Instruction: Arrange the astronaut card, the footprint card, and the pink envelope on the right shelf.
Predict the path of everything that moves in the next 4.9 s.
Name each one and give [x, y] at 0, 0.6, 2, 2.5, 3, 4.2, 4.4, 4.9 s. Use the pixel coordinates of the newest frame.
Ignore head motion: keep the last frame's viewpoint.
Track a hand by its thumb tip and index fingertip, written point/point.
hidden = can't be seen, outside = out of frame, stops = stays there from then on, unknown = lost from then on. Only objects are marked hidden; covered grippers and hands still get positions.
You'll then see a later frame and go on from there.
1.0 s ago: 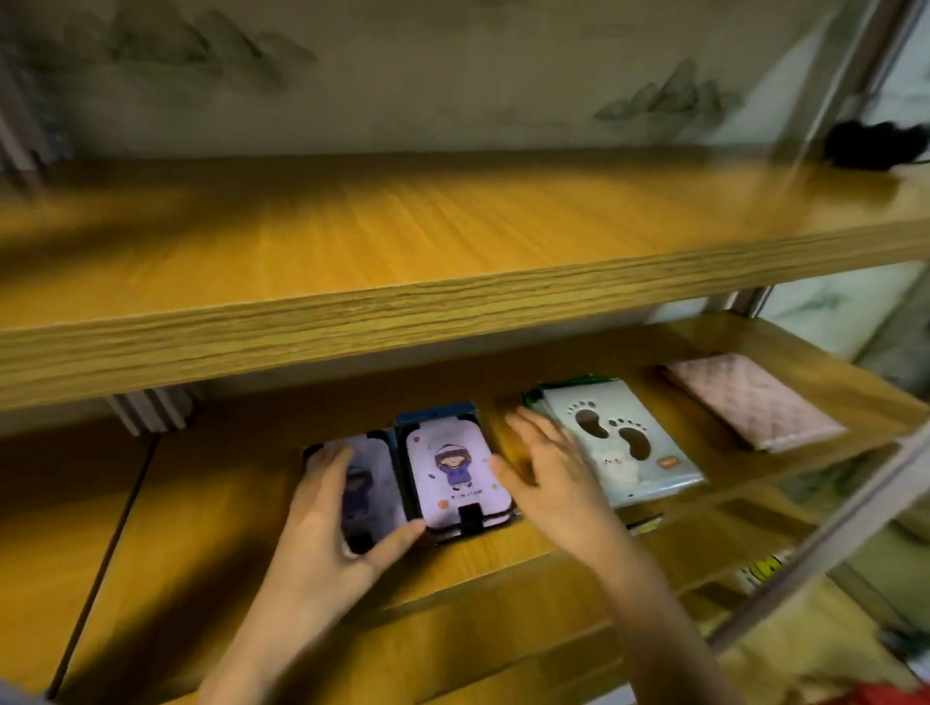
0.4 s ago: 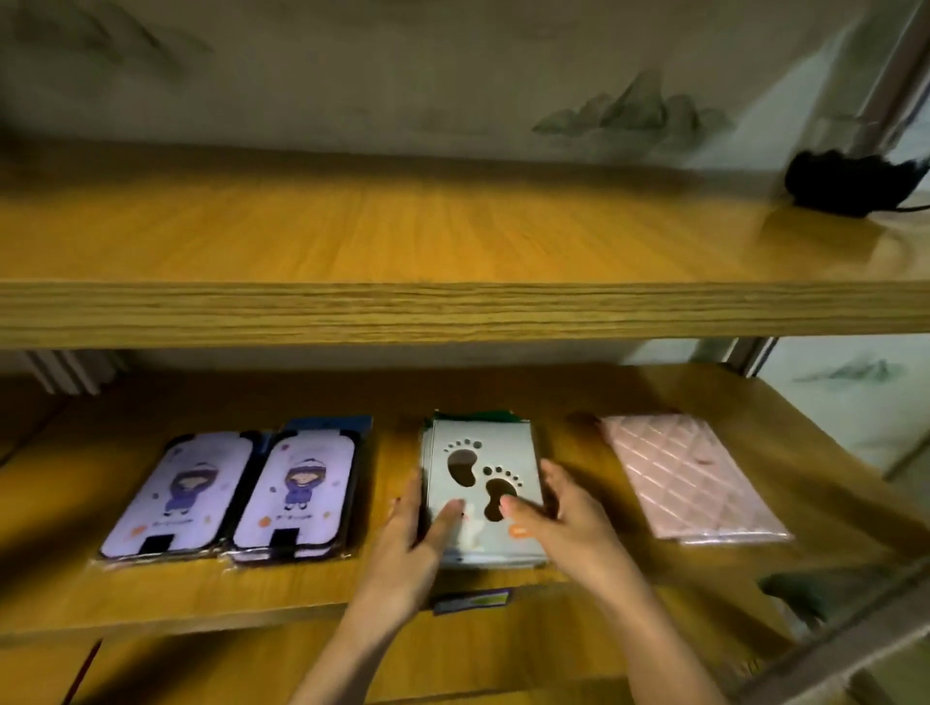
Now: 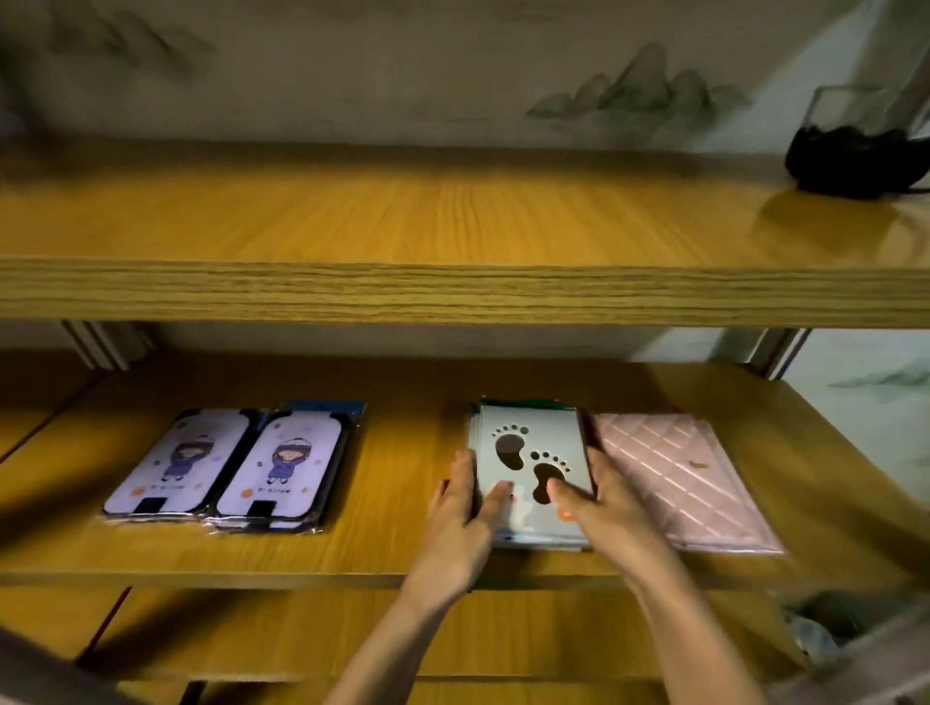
footprint card pack with white cat: [530, 471] [551, 464] [396, 472] [390, 474] hidden hidden hidden hidden
footprint card pack with orange bear and heart: hidden hidden [531, 474] [500, 447] [400, 472] stops
left hand: [510, 472]/[470, 432] [549, 474]/[490, 428] [478, 480]/[472, 433] [479, 457]/[449, 414] [373, 487]/[378, 465] [723, 480]/[651, 421] [723, 485]/[657, 429] [698, 469]/[672, 427]
right hand: [543, 478]/[561, 440] [559, 476]/[585, 434] [545, 474]/[572, 434] [523, 467]/[540, 413] [413, 476]/[436, 420] [723, 483]/[724, 447] [728, 488]/[732, 440] [759, 471]/[745, 433]

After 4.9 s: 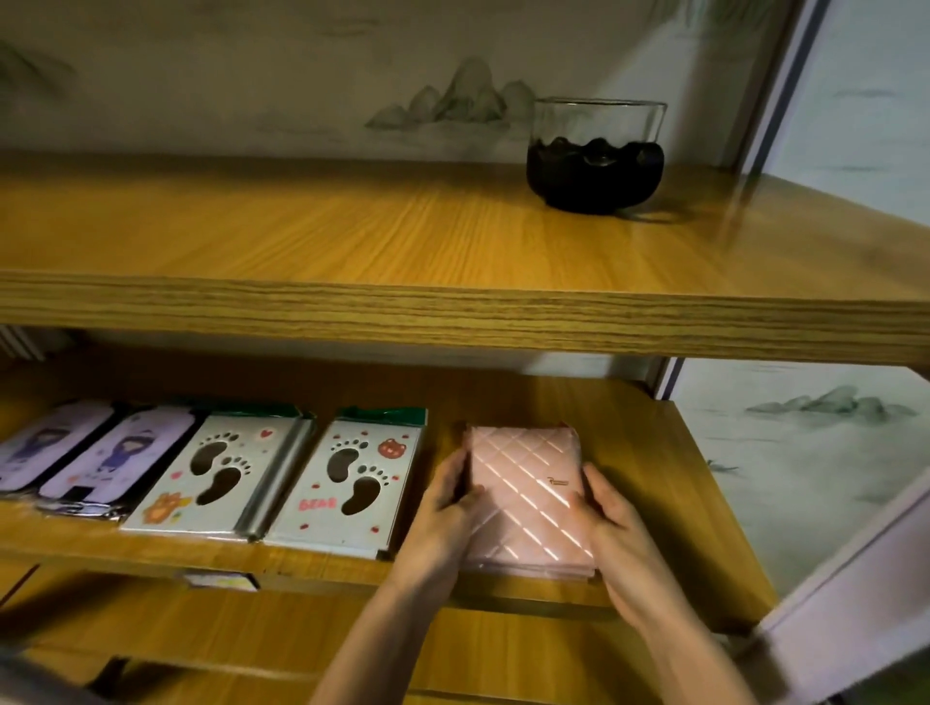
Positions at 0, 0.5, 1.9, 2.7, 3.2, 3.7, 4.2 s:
purple astronaut card pack with blue header: [124, 456] [124, 456] [124, 456] [124, 456] [124, 456] [124, 449] [103, 451]
pink quilted envelope: [527, 497] [525, 496] [575, 491] stops
left hand: [490, 486]/[484, 441] [399, 454]/[414, 419] [220, 455]/[239, 402] [182, 486]/[199, 426] [67, 459]/[82, 405] [74, 458]/[96, 421] outside
right hand: [561, 492]/[574, 453] [513, 465]/[525, 411] [339, 461]/[367, 413] [229, 477]/[278, 427] [145, 469]/[177, 417] [113, 462]/[173, 418] [65, 444]/[115, 394]

